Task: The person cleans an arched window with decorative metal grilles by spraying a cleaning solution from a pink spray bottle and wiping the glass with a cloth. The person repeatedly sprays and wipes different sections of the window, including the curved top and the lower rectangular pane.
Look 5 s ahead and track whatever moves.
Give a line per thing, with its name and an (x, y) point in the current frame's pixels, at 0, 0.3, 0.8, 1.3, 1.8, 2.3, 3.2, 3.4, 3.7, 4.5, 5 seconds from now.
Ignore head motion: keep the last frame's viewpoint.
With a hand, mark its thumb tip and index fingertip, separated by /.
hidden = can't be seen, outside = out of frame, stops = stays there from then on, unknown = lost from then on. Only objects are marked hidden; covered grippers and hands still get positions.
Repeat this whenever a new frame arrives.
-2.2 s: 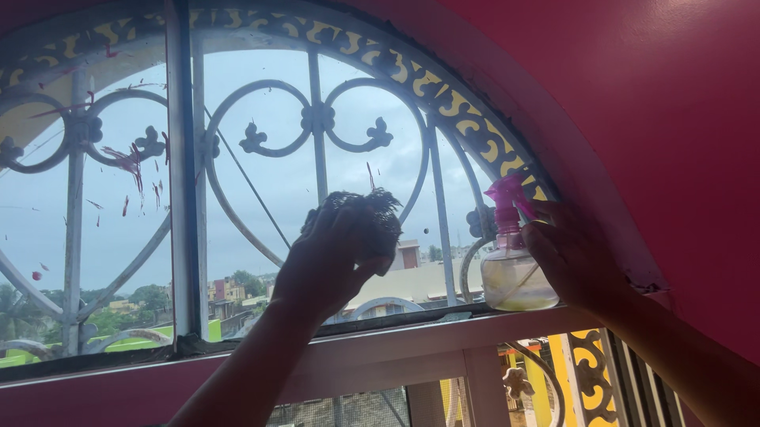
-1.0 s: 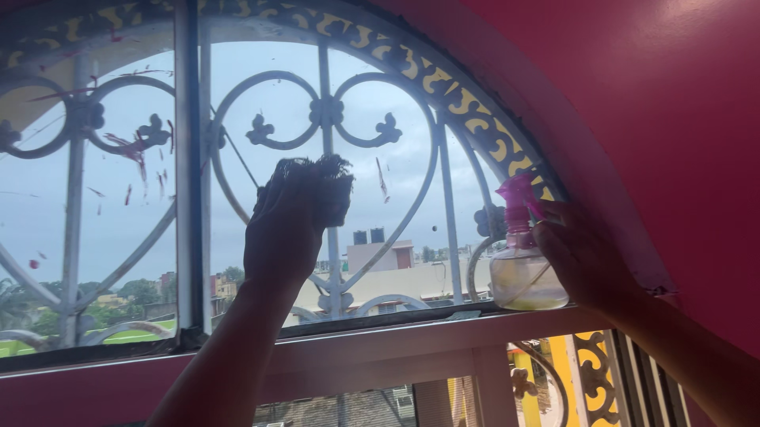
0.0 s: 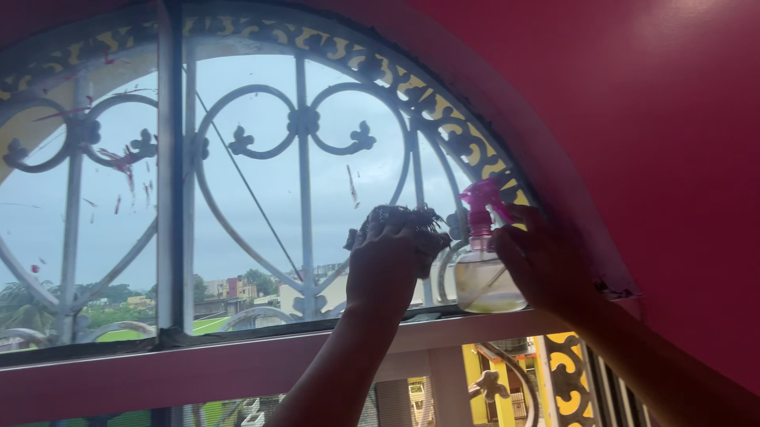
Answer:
dark frayed cloth: (406, 234) (403, 200) (324, 162) (264, 194) (330, 244) (385, 214) (290, 161) (266, 166) (240, 186) (249, 241) (351, 244)
left hand: (433, 254)/(428, 235) (404, 228)/(408, 188) (331, 180)/(335, 142) (268, 209)/(267, 177) (328, 263)/(331, 239) (400, 239)/(413, 217) (307, 167)/(310, 149) (269, 179)/(274, 148) (245, 194)/(251, 170) (256, 257)/(246, 218) (351, 267)/(361, 249)
right hand: (498, 239)/(499, 235) (499, 240)/(500, 233) (501, 239)/(500, 235) (507, 236)/(507, 216) (506, 235)/(506, 217) (499, 238)/(501, 226) (505, 235)/(505, 226) (507, 235)/(506, 225) (509, 235)/(511, 214) (502, 239)/(501, 226) (499, 241)/(498, 235)

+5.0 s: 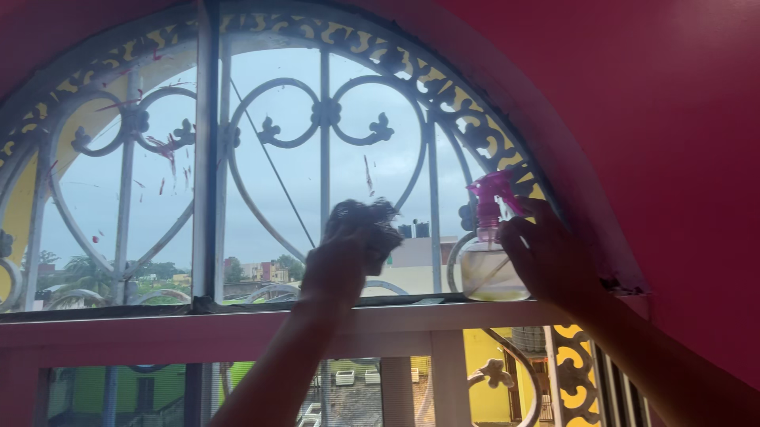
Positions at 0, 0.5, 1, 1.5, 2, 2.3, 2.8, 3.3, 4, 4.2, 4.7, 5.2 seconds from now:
dark frayed cloth: (365, 230) (410, 192) (385, 161) (334, 153) (290, 165) (291, 186) (349, 229) (409, 219) (402, 282) (383, 299) (259, 341) (233, 365)
pink-topped spray bottle: (493, 251) (493, 253) (492, 254) (496, 253) (502, 252) (499, 252) (486, 254) (488, 254) (448, 240) (424, 256) (298, 299) (276, 319)
left hand: (363, 252)/(374, 236) (428, 209)/(441, 187) (401, 175)/(399, 131) (358, 167)/(348, 122) (305, 176)/(292, 141) (308, 203)/(306, 178) (357, 236)/(369, 223) (419, 233)/(409, 216) (452, 219)/(428, 223) (430, 228)/(415, 229) (304, 260)/(299, 262) (285, 281)/(279, 282)
right hand: (507, 234)/(509, 229) (505, 232)/(506, 227) (507, 231)/(509, 229) (510, 230)/(513, 221) (517, 228)/(518, 217) (512, 226)/(516, 221) (506, 247)/(518, 240) (472, 281)/(524, 246) (425, 291)/(475, 235) (398, 310)/(456, 252) (428, 348)/(474, 328) (389, 384)/(394, 349)

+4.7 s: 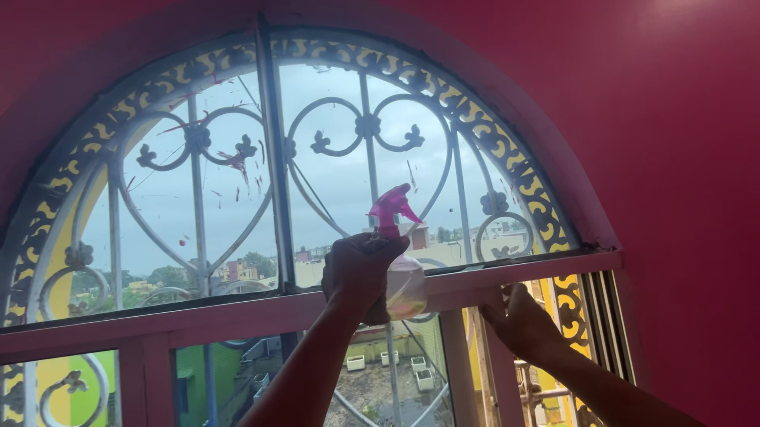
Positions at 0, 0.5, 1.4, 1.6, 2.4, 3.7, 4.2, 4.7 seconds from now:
dark frayed cloth: (375, 302) (359, 321) (336, 326) (339, 326) (376, 334) (279, 374) (205, 378) (197, 384)
pink-topped spray bottle: (399, 270) (384, 286) (362, 289) (362, 286) (399, 297) (312, 336) (228, 338) (221, 340)
sliding mesh screen panel: (350, 380) (350, 380) (249, 405) (285, 407) (367, 403) (429, 401) (429, 401) (447, 377)
left hand: (406, 242)/(391, 245) (392, 258)/(376, 261) (371, 261)/(351, 261) (372, 259)/(354, 261) (407, 266)/(390, 267) (318, 302)/(307, 303) (238, 305)/(220, 309) (229, 302)/(209, 308)
right hand: (478, 301)/(505, 284) (450, 330)/(445, 307) (394, 353)/(399, 341) (414, 355)/(416, 343) (524, 383)/(505, 353) (308, 396)/(318, 296) outside/(261, 399) outside/(283, 383)

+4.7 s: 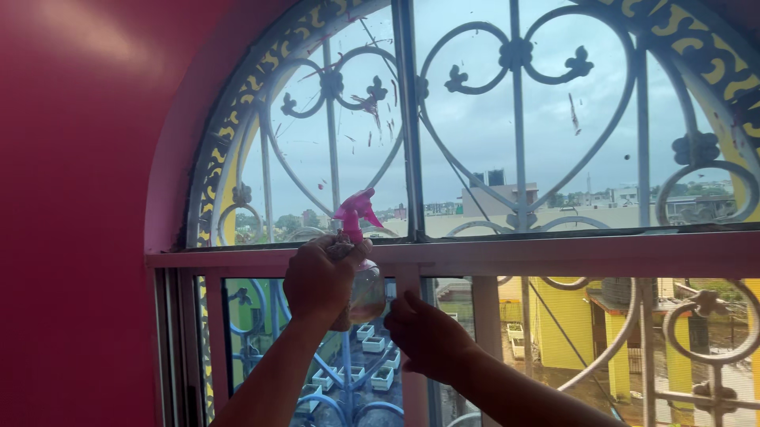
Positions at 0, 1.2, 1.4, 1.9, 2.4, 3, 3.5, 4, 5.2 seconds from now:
dark frayed cloth: (341, 313) (238, 309) (240, 310) (224, 320) (186, 343) (188, 340) (209, 355) (179, 354) (191, 341)
pink-topped spray bottle: (360, 276) (259, 281) (261, 280) (245, 289) (219, 321) (233, 333) (249, 369) (201, 384) (219, 376)
sliding mesh screen panel: (617, 356) (529, 373) stops
sliding blue-tinted glass panel: (332, 362) (278, 350) (279, 345) (269, 370) stops
left hand: (368, 242)/(349, 246) (266, 253)/(258, 257) (267, 254)/(260, 258) (251, 263)/(243, 266) (219, 292)/(225, 290) (208, 288)/(221, 289) (218, 315)/(209, 302) (175, 325)/(186, 314) (181, 313)/(185, 306)
right hand: (408, 372)/(408, 326) (340, 373)/(327, 305) (327, 367)/(314, 306) (273, 303)/(291, 259) (209, 311)/(261, 260) (212, 318)/(249, 275) (224, 349)/(254, 310) (173, 358)/(213, 332) (184, 358)/(218, 341)

